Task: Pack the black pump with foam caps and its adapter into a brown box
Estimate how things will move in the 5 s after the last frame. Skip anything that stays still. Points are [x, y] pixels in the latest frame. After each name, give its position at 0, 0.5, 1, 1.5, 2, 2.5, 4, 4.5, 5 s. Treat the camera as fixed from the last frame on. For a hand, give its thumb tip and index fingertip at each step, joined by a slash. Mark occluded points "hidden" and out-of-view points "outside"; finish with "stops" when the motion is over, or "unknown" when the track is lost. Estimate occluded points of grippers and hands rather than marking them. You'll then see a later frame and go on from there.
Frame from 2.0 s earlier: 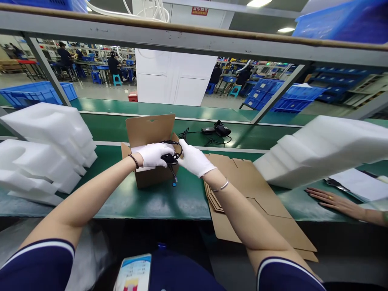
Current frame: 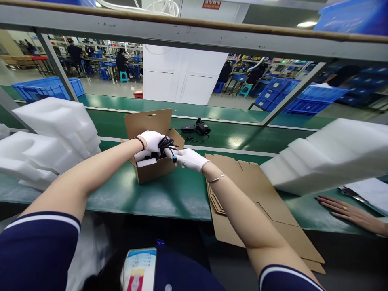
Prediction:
black power adapter with cable: [166, 147] [163, 144] [160, 145] [159, 142] [158, 144] [157, 139] [149, 136] [145, 138] [142, 134]
left hand: [159, 151]/[160, 145] [159, 146]/[155, 140] [155, 145]/[154, 141] [154, 147]/[155, 138] [153, 144]/[158, 139] [154, 137]/[156, 132] [145, 139]/[145, 133] [142, 142]/[146, 129] [141, 137]/[144, 125]
right hand: [171, 155]/[176, 162] [166, 143]/[167, 145] [166, 135]/[169, 145] [160, 145]/[161, 146] [154, 153]/[161, 148] unknown

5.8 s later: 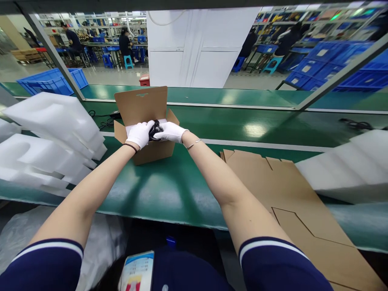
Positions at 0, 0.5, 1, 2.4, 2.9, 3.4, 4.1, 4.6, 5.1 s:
brown cardboard box: [149, 139] [149, 139] [149, 139] [154, 151] [156, 151] [155, 160] stops
black power adapter with cable: [155, 130] [155, 128] [154, 133] [158, 151] [160, 149] hidden hidden hidden hidden
left hand: [148, 132]/[151, 122] [151, 132]/[152, 124] [154, 137]/[156, 132] [160, 177]/[165, 162] [152, 173]/[162, 158] [132, 160]/[115, 146] [135, 160]/[126, 146] [138, 165]/[131, 157] [142, 170]/[130, 157]

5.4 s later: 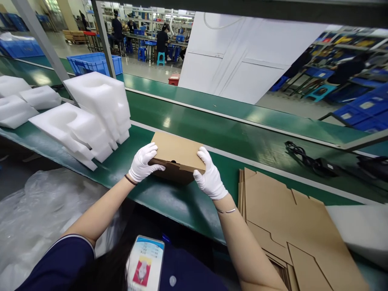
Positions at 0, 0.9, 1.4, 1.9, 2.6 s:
brown cardboard box: [176, 158] [177, 157] [175, 157] [176, 150] [183, 119]
left hand: [164, 168]/[158, 151] [164, 166]/[161, 157] [166, 161]/[163, 169] [169, 156]/[166, 152] [180, 127]/[180, 112]
right hand: [192, 170]/[198, 151] [186, 172]/[190, 165] [179, 164]/[177, 172] [177, 157]/[182, 154] [252, 156]/[267, 155]

